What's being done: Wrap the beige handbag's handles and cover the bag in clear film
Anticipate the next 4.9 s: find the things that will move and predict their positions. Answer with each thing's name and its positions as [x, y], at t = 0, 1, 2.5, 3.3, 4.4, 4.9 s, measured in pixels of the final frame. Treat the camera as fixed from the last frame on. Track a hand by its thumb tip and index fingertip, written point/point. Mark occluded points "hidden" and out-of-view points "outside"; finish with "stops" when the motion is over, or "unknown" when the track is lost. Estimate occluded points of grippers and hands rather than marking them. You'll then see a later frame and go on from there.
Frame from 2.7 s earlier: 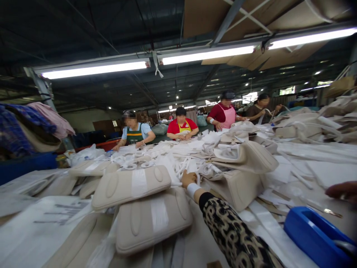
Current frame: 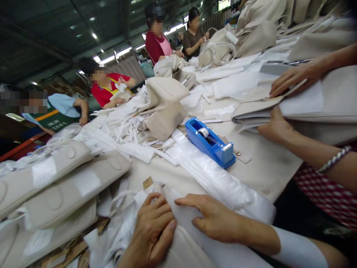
beige handbag: [173, 252] [172, 256] [175, 256] [178, 259] [172, 257] [172, 249]
white foam wrapping sheet: [209, 238] [211, 227] [193, 220] hidden hidden hidden
left hand: [173, 220]/[170, 236] [172, 207]/[174, 180] [176, 214]/[181, 217] [176, 211]/[182, 211] [166, 210]/[172, 202] [166, 210]/[171, 204]
right hand: [197, 224]/[175, 203] [175, 207]/[156, 191] [202, 230]/[192, 219] [189, 224]/[186, 223] [168, 205]/[163, 196] [165, 205]/[163, 193]

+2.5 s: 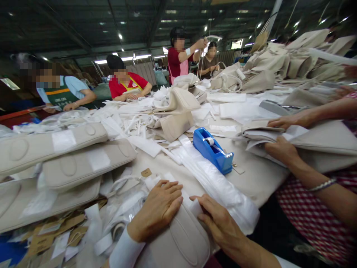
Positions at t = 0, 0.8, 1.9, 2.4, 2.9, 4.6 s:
beige handbag: [172, 238] [173, 242] [169, 238] [169, 233] [172, 236] outside
left hand: [181, 198]/[184, 204] [182, 196]/[185, 199] [171, 196]/[177, 191] [171, 195]/[176, 192] [171, 192]/[178, 186] [153, 171]/[163, 155]
right hand: [200, 216]/[193, 206] [189, 211]/[187, 209] [174, 191]/[170, 184] [170, 192]/[168, 183] [171, 194]/[163, 189] outside

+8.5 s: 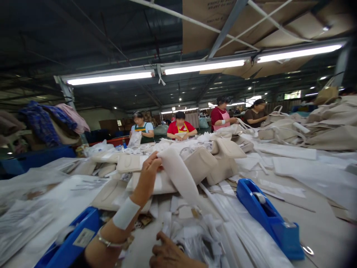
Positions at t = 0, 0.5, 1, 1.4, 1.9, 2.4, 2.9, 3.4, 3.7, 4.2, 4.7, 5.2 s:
beige handbag: [192, 244] [188, 255] outside outside outside outside outside outside outside outside outside outside
white foam wrapping sheet: [180, 175] [153, 241] outside outside outside outside outside outside outside outside hidden hidden
right hand: outside outside outside [152, 267]/outside [151, 264]/outside outside outside outside outside outside outside outside

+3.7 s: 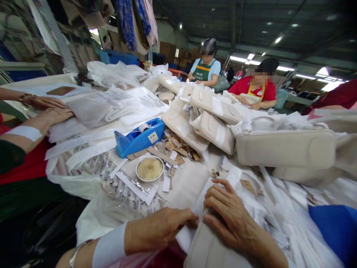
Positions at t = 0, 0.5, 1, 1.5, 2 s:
beige handbag: [219, 247] [221, 246] [222, 250] [237, 219] [241, 235]
white foam wrapping sheet: [192, 225] [200, 207] hidden hidden hidden
left hand: [186, 231]/[204, 233] [196, 221]/[195, 218] [196, 217]/[195, 232] [220, 233]/[214, 200] [216, 226]/[205, 189]
right hand: [205, 215]/[207, 216] [206, 215]/[210, 215] [203, 214]/[206, 214] [201, 209]/[204, 211] [337, 184]/[317, 175]

